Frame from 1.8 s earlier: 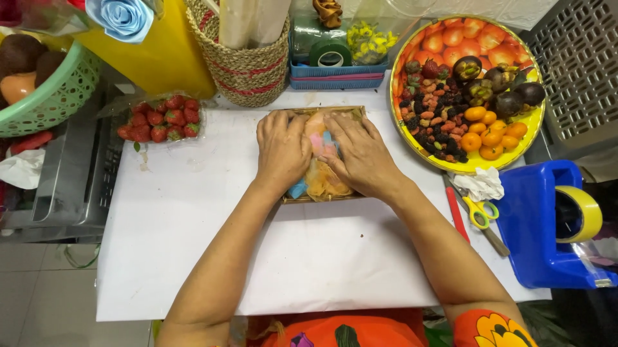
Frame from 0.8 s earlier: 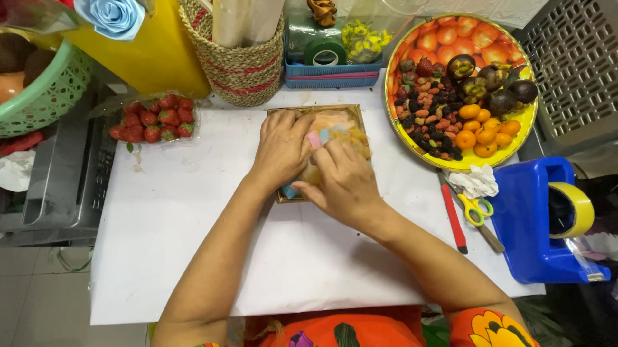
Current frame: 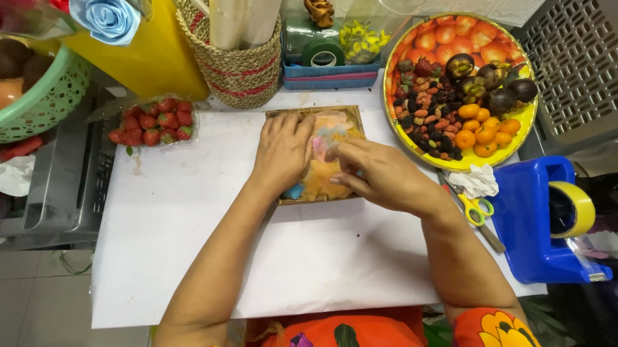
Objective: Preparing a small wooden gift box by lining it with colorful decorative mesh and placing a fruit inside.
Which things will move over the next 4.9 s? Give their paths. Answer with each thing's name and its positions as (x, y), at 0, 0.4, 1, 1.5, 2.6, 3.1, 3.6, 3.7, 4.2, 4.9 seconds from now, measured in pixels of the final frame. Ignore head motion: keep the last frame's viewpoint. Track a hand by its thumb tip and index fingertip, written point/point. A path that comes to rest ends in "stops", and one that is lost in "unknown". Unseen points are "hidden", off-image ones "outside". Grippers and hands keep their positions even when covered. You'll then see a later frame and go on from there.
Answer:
left hand: (312, 140)/(313, 120) (313, 138)/(313, 117) (318, 147)/(314, 118) (320, 146)/(312, 116) (316, 142)/(310, 114) (316, 144)/(301, 130) (321, 141)/(312, 116) stops
right hand: (331, 181)/(335, 166) (322, 209)/(333, 195) (326, 215)/(331, 189) (342, 189)/(358, 191) (320, 170)/(329, 140) (329, 140)/(329, 121) (328, 143)/(316, 119) (328, 143)/(317, 122) (325, 141)/(317, 116) (334, 148)/(334, 124)

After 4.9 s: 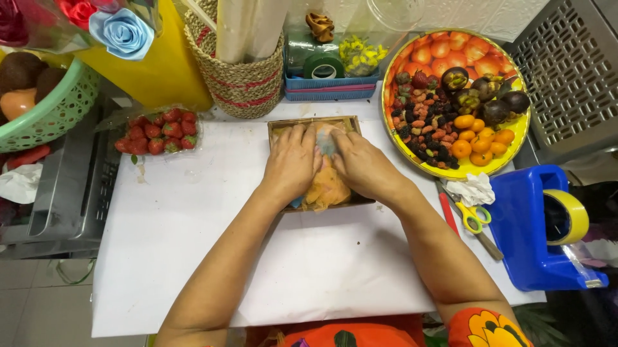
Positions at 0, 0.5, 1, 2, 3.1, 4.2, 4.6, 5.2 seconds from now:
left hand: (318, 152)/(312, 126) (315, 154)/(314, 128) (321, 173)/(314, 132) (325, 199)/(319, 130) (289, 139)/(292, 121) (290, 146)/(293, 131) (292, 143)/(299, 130) (306, 151)/(314, 132)
right hand: (335, 156)/(335, 133) (317, 194)/(318, 133) (329, 198)/(323, 135) (358, 159)/(346, 136) (302, 165)/(314, 127) (299, 167)/(326, 134) (300, 167)/(326, 134) (306, 162)/(319, 119)

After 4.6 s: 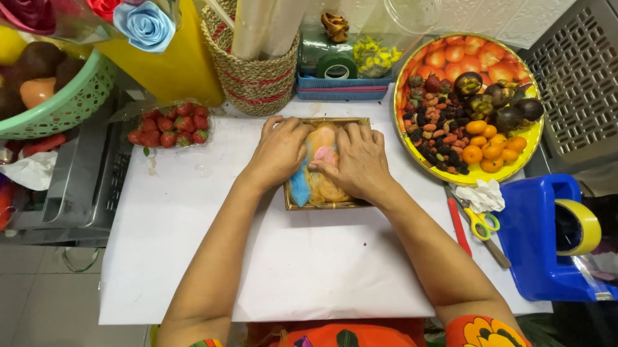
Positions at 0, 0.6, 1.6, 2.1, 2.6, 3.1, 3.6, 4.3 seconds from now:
left hand: (302, 142)/(310, 130) (317, 151)/(326, 132) (328, 163)/(330, 126) (312, 199)/(310, 139) (309, 198)/(314, 137) (314, 191)/(305, 132) (321, 186)/(308, 137) (320, 187)/(309, 134)
right hand: (310, 167)/(337, 135) (316, 162)/(332, 120) (332, 210)/(343, 139) (335, 199)/(339, 136) (333, 202)/(336, 138) (335, 184)/(342, 123) (322, 184)/(326, 132) (323, 180)/(327, 131)

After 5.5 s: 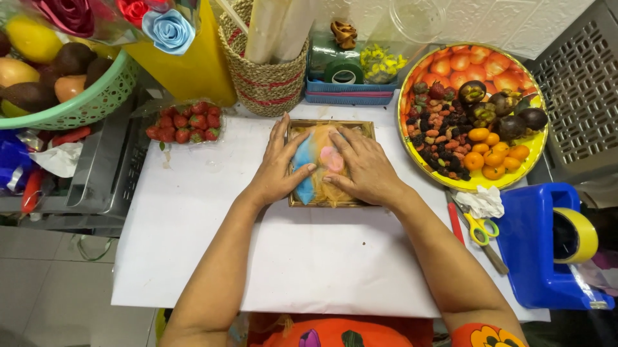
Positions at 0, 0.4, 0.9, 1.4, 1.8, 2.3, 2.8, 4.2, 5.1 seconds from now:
orange-red apple: (71, 88) (71, 88) (71, 88) (71, 88) (71, 88) (59, 84) (35, 74) (285, 151) (370, 162)
left hand: (316, 167)/(309, 132) (263, 131)/(249, 99) (19, 86)/outside (72, 91)/(50, 99) (76, 96)/(62, 94) (80, 92)/(44, 96) (50, 78)/(16, 57) (259, 135)/(284, 139) (371, 137)/(374, 138)
right hand: (324, 181)/(330, 133) (327, 180)/(330, 134) (326, 178)/(331, 134) (326, 182)/(334, 133) (326, 183)/(329, 135) (326, 183)/(327, 136) (326, 182)/(328, 135) (321, 192)/(320, 136) (386, 138)/(361, 136)

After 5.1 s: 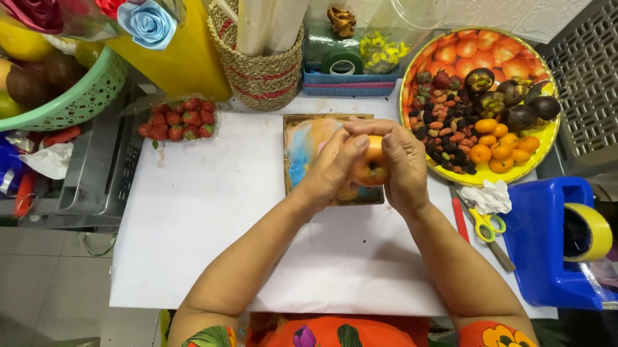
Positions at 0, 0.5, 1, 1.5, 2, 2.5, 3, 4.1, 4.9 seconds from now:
orange-red apple: (368, 160) (363, 145) (318, 108) (313, 129) (327, 147) (336, 160) (325, 154) (347, 121) (342, 132)
crumpled white tissue: (487, 197) (487, 197) (475, 195) (492, 187) (371, 144) (350, 143) (340, 143) (371, 116) (360, 127)
left hand: (369, 132)/(373, 132) (373, 140)/(362, 122) (315, 104)/(314, 92) (311, 119)/(314, 114) (307, 132)/(324, 140) (345, 164)/(337, 136) (324, 142)/(332, 134) (360, 129)/(350, 98) (358, 140)/(357, 110)
right hand: (386, 133)/(359, 130) (398, 127)/(369, 112) (485, 198)/(493, 194) (500, 198)/(507, 206) (394, 141)/(390, 134) (362, 130)/(343, 124) (351, 142)/(336, 126) (376, 118)/(364, 100) (365, 124)/(357, 97)

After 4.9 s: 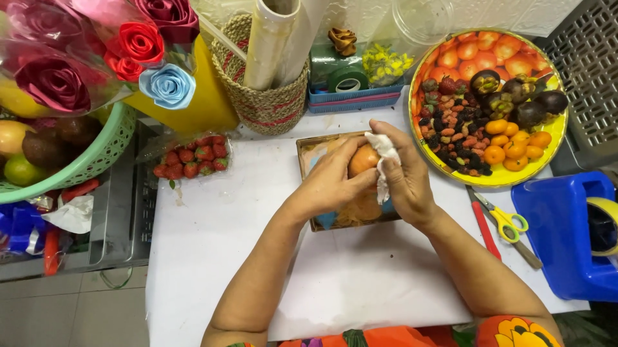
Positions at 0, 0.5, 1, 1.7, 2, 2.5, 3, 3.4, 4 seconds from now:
orange-red apple: (365, 163) (384, 161) (389, 164) (382, 159) (390, 161) (394, 171) (391, 162) (376, 164) (391, 161)
crumpled white tissue: (383, 157) (404, 144) (408, 143) (395, 142) (405, 136) (408, 141) (403, 136) (397, 151) (410, 140)
left hand: (383, 169)/(375, 137) (390, 168)/(370, 138) (401, 164)/(384, 135) (399, 170)/(382, 133) (396, 169)/(372, 137) (400, 171)/(384, 137) (402, 167)/(378, 134) (405, 186)/(372, 139) (418, 194)/(377, 138)
right hand: (390, 156)/(376, 127) (412, 135)/(389, 135) (409, 129)/(393, 129) (404, 131)/(384, 121) (408, 126)/(387, 129) (399, 124)/(381, 129) (404, 128)/(388, 126) (394, 156)/(381, 131) (407, 133)/(382, 131)

